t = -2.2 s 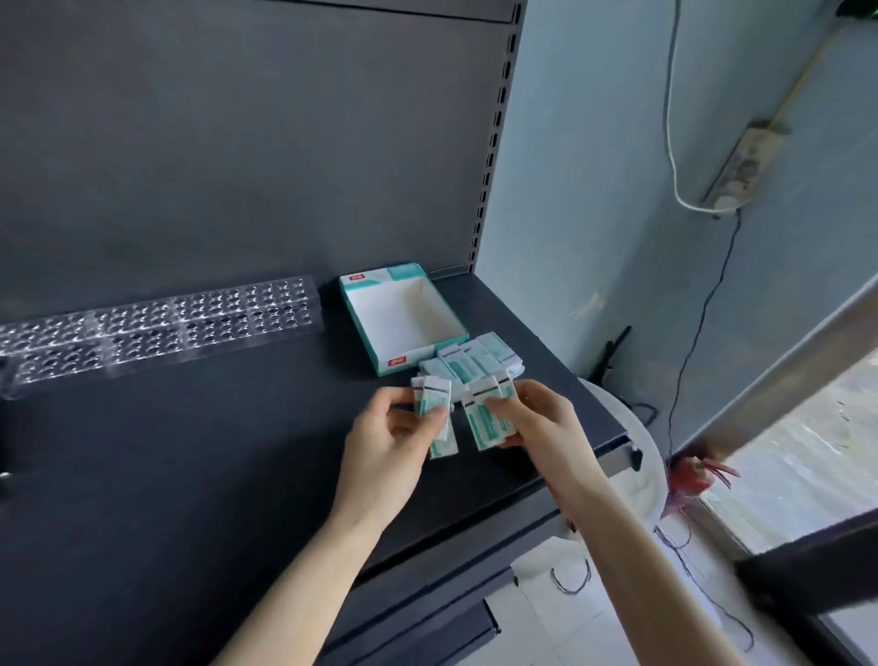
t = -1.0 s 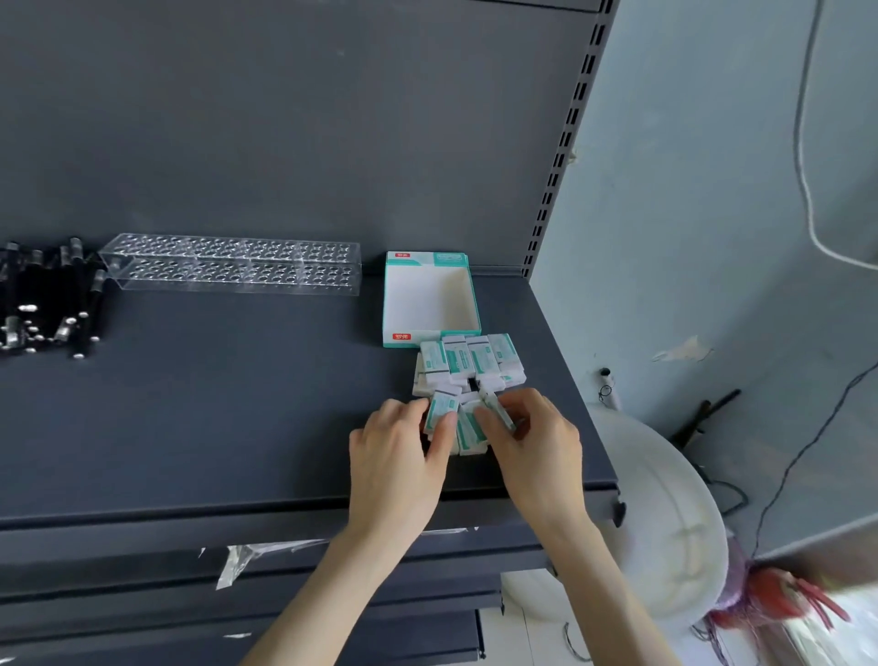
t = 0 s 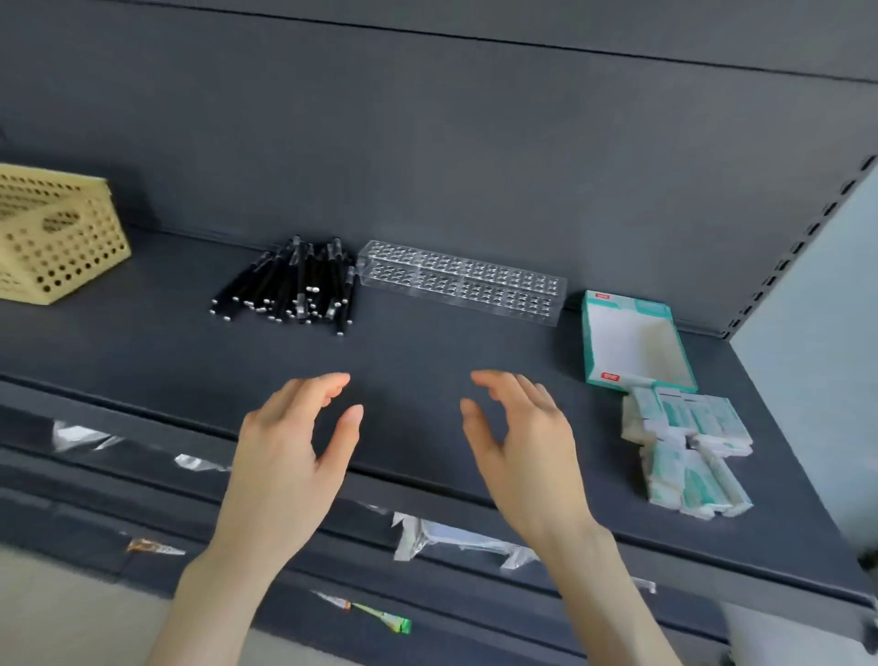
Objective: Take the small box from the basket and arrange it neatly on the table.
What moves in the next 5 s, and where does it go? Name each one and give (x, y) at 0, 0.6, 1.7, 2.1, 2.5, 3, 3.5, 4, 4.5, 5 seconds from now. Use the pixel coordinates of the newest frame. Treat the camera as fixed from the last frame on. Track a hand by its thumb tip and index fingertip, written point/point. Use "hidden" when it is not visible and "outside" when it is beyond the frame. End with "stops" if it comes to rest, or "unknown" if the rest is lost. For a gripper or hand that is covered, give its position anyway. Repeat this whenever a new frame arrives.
left hand: (354, 412)/(351, 382) outside outside outside outside outside outside outside outside outside
right hand: (467, 399)/(471, 373) outside/(15, 289) outside outside/(18, 262) outside/(22, 266) outside/(12, 247) outside/(36, 273) outside outside outside

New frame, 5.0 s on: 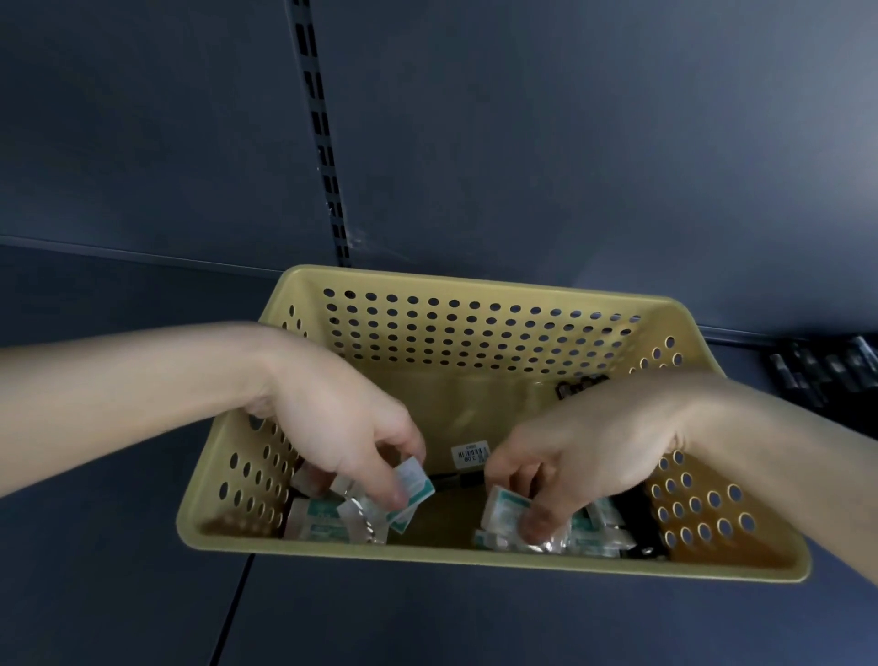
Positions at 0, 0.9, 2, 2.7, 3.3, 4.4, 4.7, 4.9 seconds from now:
handful of small white and teal boxes: (391, 500) (390, 506) (456, 355) (370, 466) (384, 489) (850, 385) outside outside
handful of small white and teal boxes: (519, 520) (510, 507) (510, 363) (509, 403) (510, 413) outside outside outside
left hand: (415, 498)/(408, 501) (402, 515)/(405, 519) (473, 342)/(483, 333) (396, 462)/(394, 447) (417, 492)/(403, 469) (817, 358)/(858, 316) outside outside
right hand: (513, 530)/(502, 516) (505, 521)/(479, 508) (494, 364)/(462, 355) (485, 402)/(467, 382) (483, 406)/(465, 384) (849, 365)/(802, 319) outside outside

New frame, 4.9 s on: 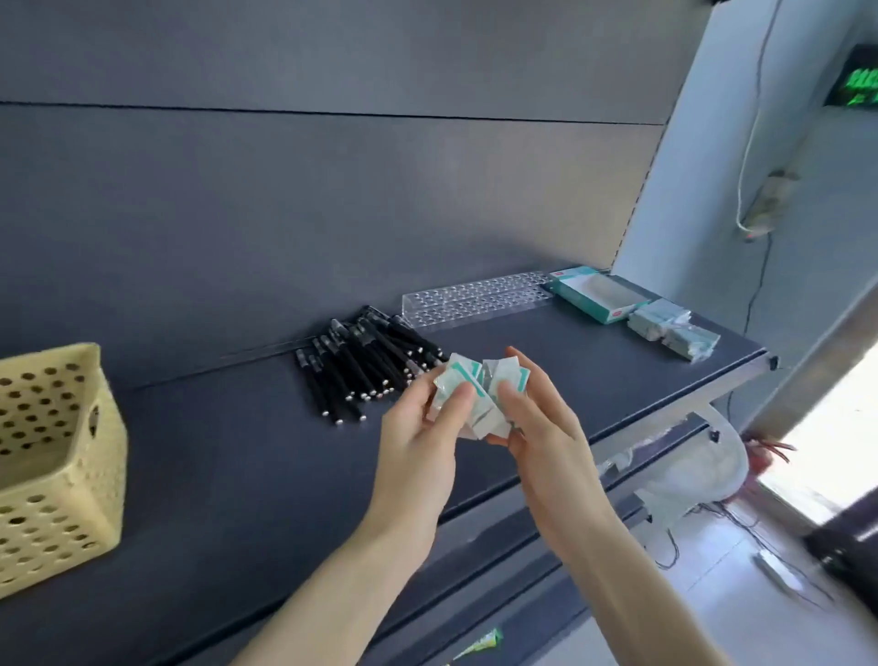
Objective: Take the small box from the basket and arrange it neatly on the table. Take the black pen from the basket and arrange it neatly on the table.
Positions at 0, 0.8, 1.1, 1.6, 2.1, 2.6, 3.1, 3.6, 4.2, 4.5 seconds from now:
handful of small white and teal boxes: (461, 391) (653, 308) (677, 304) (680, 334) (675, 336) (683, 339) (684, 342) (684, 342) hidden hidden
handful of small white and teal boxes: (506, 386) (696, 299) (716, 291) (737, 312) (730, 316) (736, 316) (757, 311) (783, 306) hidden hidden
left hand: (471, 388)/(485, 370) (657, 301)/(663, 297) (674, 301)/(677, 298) (671, 326)/(669, 326) (668, 330)/(663, 337) (671, 330)/(661, 337) (684, 312)/(668, 305) (622, 393)/(595, 382) (203, 596)/(166, 574) outside
right hand: (499, 375)/(491, 342) (685, 300)/(673, 291) (700, 292)/(689, 284) (709, 312)/(706, 309) (705, 317)/(696, 321) (706, 315)/(701, 320) (711, 299)/(697, 289) (633, 353)/(611, 339) (311, 486)/(289, 458) (69, 443)/(55, 418)

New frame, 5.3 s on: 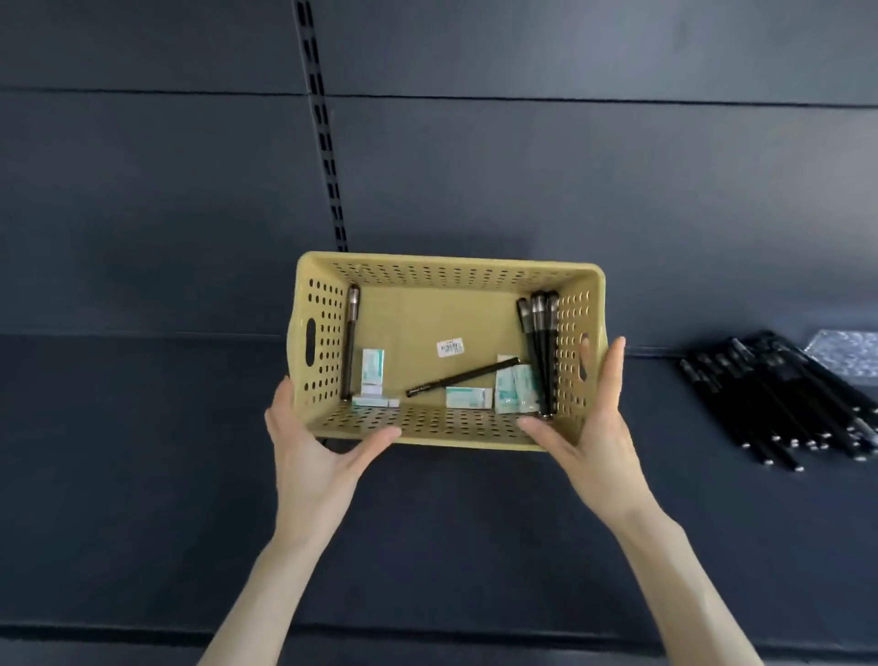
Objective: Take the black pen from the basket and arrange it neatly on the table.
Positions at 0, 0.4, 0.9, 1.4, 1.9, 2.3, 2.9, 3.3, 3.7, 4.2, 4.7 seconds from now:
bunch of black pens: (540, 350) (540, 350) (540, 350) (476, 375) (461, 407) (464, 411) (500, 360) (506, 351) (492, 368) (532, 343) (511, 364)
black pen: (464, 376) (464, 376) (464, 376) (464, 376) (464, 376) (464, 376) (464, 376) (464, 376) (464, 376) (464, 376) (436, 340)
left hand: (402, 430)/(304, 367) (377, 425)/(328, 404) (332, 381)/(333, 383) (331, 382)/(332, 387) (347, 384)/(316, 372) (428, 410)/(414, 378) (421, 378)/(412, 358) (429, 384)/(431, 368) (452, 376)/(437, 339) (428, 369)/(429, 355) (437, 363)/(426, 335)
right hand: (521, 414)/(625, 331) (511, 429)/(567, 370) (496, 392)/(544, 344) (469, 376)/(507, 327) (454, 418)/(469, 379) (454, 416)/(466, 402) (497, 367)/(500, 376) (495, 359)/(492, 369) (489, 380)/(494, 400) (511, 351)/(506, 356) (495, 366)/(492, 391)

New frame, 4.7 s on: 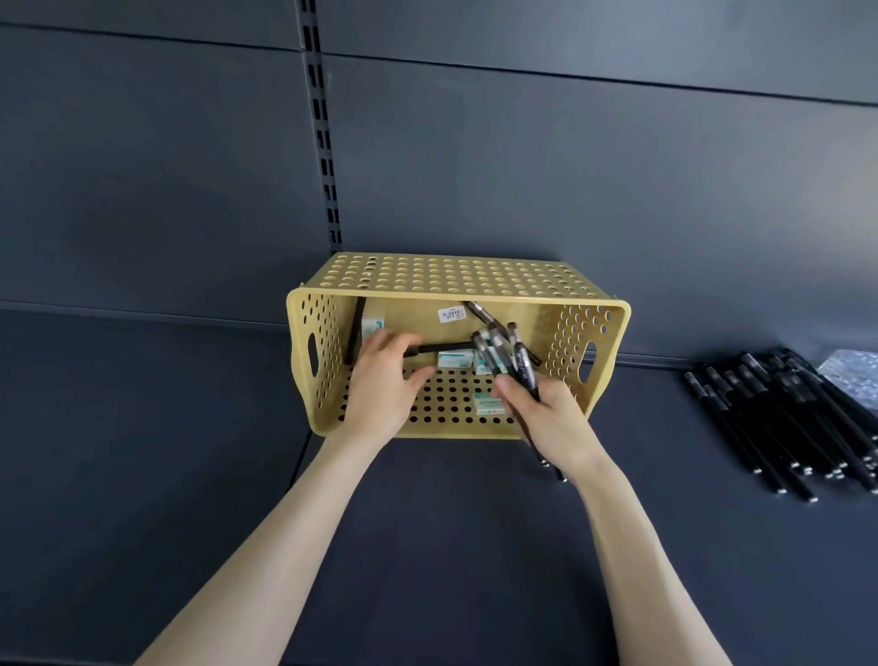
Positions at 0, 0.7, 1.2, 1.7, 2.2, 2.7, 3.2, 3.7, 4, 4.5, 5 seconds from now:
bunch of black pens: (516, 373) (523, 366) (521, 368) (520, 380) (543, 384) (556, 380) (511, 387) (465, 420) (459, 430) (697, 495) outside
black pen: (436, 347) (458, 391) hidden hidden hidden hidden hidden hidden hidden hidden hidden
black pen: (354, 330) (354, 330) (357, 316) (422, 342) (511, 394) hidden hidden hidden hidden hidden hidden
black pen: (497, 327) (497, 327) (497, 327) (497, 327) (497, 327) (503, 332) (468, 390) hidden hidden hidden hidden
left hand: (433, 366)/(422, 335) (448, 392)/(452, 374) (401, 355)/(360, 321) (398, 347)/(387, 344) (492, 399)/(499, 407) (477, 297)/(473, 314) (445, 350)/(442, 354) (492, 434)/(485, 378) (490, 406)/(488, 406) (708, 455)/(709, 450) outside
right hand: (497, 375)/(493, 401) (491, 377)/(493, 379) (498, 368)/(493, 370) (497, 375)/(493, 369) (510, 365)/(522, 412) (532, 363)/(519, 377) (480, 378)/(464, 374) (427, 448)/(420, 435) (432, 464)/(437, 480) (691, 528)/(662, 527) outside

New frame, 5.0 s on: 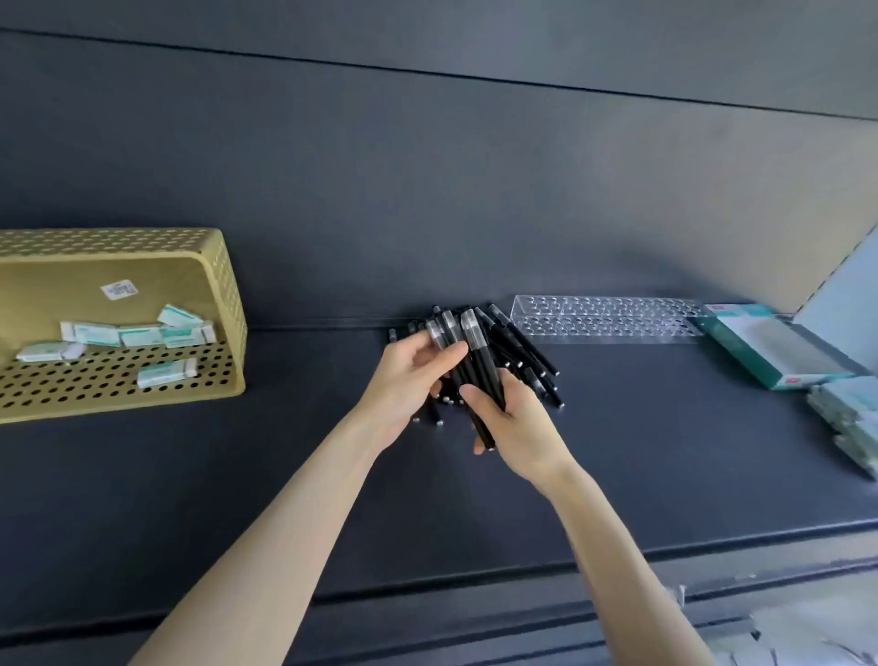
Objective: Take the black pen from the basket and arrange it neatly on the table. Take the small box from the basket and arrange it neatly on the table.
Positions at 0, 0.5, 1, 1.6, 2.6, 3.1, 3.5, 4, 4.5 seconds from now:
bunch of black pens: (471, 368) (482, 335) (479, 350) (460, 352) stops
few small white and teal boxes: (49, 353) (49, 353) (49, 353) (49, 353) (49, 353) (82, 354) (114, 352) stops
few small white and teal boxes: (166, 372) (166, 372) (166, 372) (166, 372) (166, 372) (172, 365) (175, 342) stops
left hand: (465, 344)/(470, 341) (479, 307)/(462, 319) (467, 349)/(436, 319) (402, 359)/(398, 348) (42, 395)/(46, 378) (57, 355)/(47, 354) (94, 356)/(95, 334) stops
right hand: (464, 384)/(473, 398) (500, 325)/(508, 322) (503, 345)/(505, 322) (479, 342)/(470, 335) (119, 385)/(127, 377) (163, 371)/(177, 348) (166, 348)/(176, 338) (168, 345)/(182, 316) (170, 348)/(185, 331)

